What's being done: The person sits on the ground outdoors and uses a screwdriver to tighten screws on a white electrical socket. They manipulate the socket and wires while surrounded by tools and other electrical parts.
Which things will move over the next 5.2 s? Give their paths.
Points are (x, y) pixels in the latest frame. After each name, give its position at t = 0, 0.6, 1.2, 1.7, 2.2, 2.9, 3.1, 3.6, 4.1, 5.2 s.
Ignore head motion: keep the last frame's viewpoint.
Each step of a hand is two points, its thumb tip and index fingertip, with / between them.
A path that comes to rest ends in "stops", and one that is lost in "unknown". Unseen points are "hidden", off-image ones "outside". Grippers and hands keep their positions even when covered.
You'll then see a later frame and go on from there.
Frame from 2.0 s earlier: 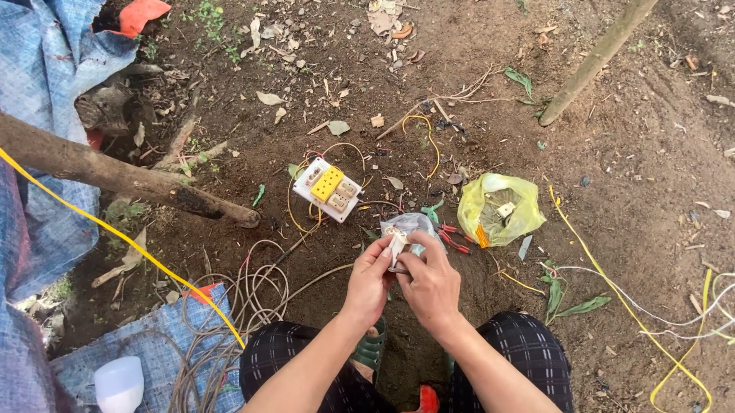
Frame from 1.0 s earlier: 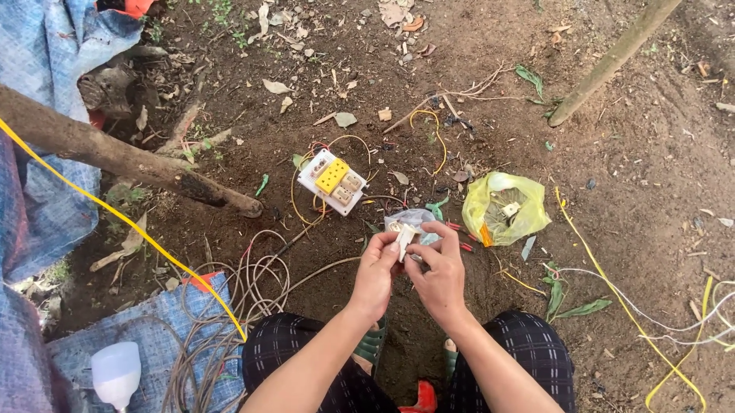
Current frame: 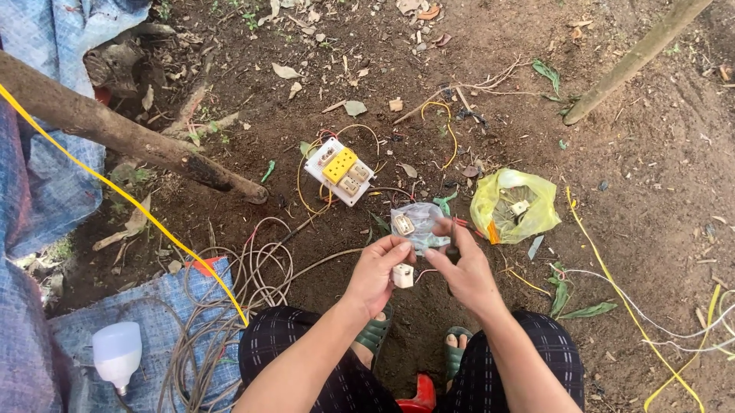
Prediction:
small white electrical socket: (403, 275) (394, 270) (394, 271) (396, 274) (384, 236) (391, 232) (394, 233) (391, 241) stops
black-handled screwdriver: (452, 241) (422, 256) (420, 259) (421, 262) (426, 253) hidden hidden hidden (397, 254) (401, 254)
left hand: (408, 243)/(410, 247) (397, 237)/(400, 241) (399, 241)/(401, 245) (400, 245)/(403, 248) (377, 224)/(386, 222) (381, 228)/(387, 227) (384, 229)/(384, 229) (377, 233)/(380, 237) stops
right hand: (428, 253)/(437, 221) (425, 268)/(417, 241) (420, 272)/(411, 244) (420, 277)/(410, 246) (431, 268)/(419, 234) (409, 271)/(399, 241) (415, 270)/(403, 242) (411, 264)/(398, 245) (403, 259)/(394, 244) (409, 263)/(398, 245)

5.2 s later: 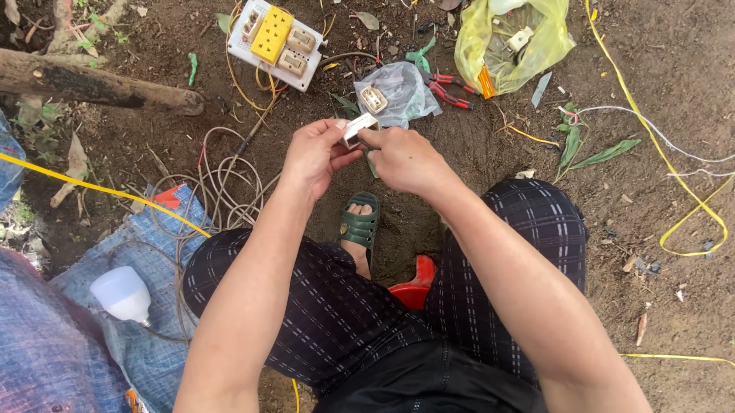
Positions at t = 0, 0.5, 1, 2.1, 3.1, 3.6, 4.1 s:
small white electrical socket: (359, 128) (360, 130) (361, 128) (357, 123) (355, 115) (350, 110) (351, 107)
black-handled screwdriver: (367, 143) (368, 146) (369, 145) (381, 143) (385, 137) stops
left hand: (340, 123)/(346, 125) (342, 126)/(348, 127) (342, 125)/(348, 126) (338, 122)/(345, 120) (334, 118)/(340, 116) (330, 113)/(333, 113) (332, 113)/(337, 110)
right hand: (378, 155)/(363, 131) (377, 157)/(363, 135) (374, 154)/(365, 130) (394, 163)/(398, 141) (401, 152)/(401, 130) (398, 147)/(399, 131) (395, 149)/(397, 133)

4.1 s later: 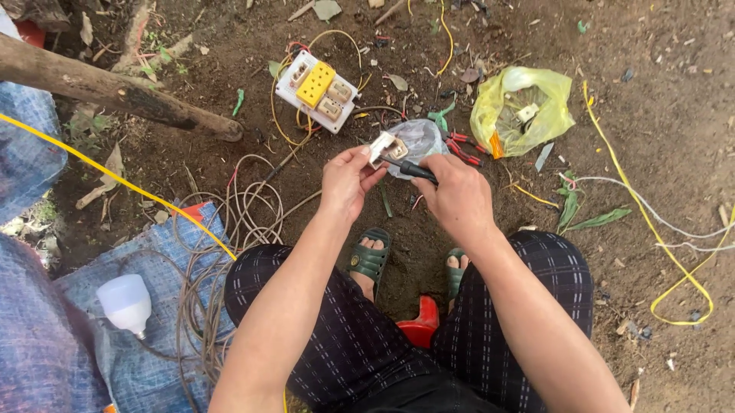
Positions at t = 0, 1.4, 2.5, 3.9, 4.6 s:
small white electrical socket: (380, 147) (387, 140) (399, 136) (406, 134) (404, 131)
black-handled screwdriver: (412, 170) (417, 172) (434, 160) (442, 159) (430, 159)
left hand: (364, 150)/(367, 148) (380, 146)/(379, 139) (394, 146)/(396, 133) (399, 145)/(402, 129) (398, 143)/(402, 127)
right hand: (420, 184)/(423, 171) (423, 189)/(425, 168) (433, 176)/(439, 155) (438, 174)/(447, 154) (432, 171)/(440, 151)

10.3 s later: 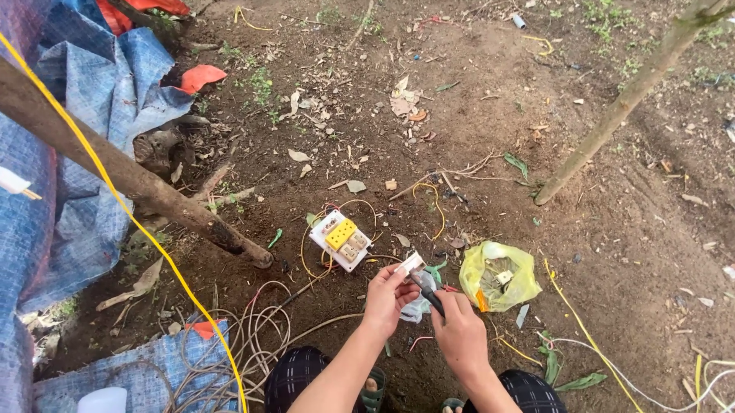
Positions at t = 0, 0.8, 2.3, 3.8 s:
right hand: (435, 310)/(439, 292) (430, 312)/(433, 293) (426, 309)/(431, 293) (423, 300)/(427, 294)

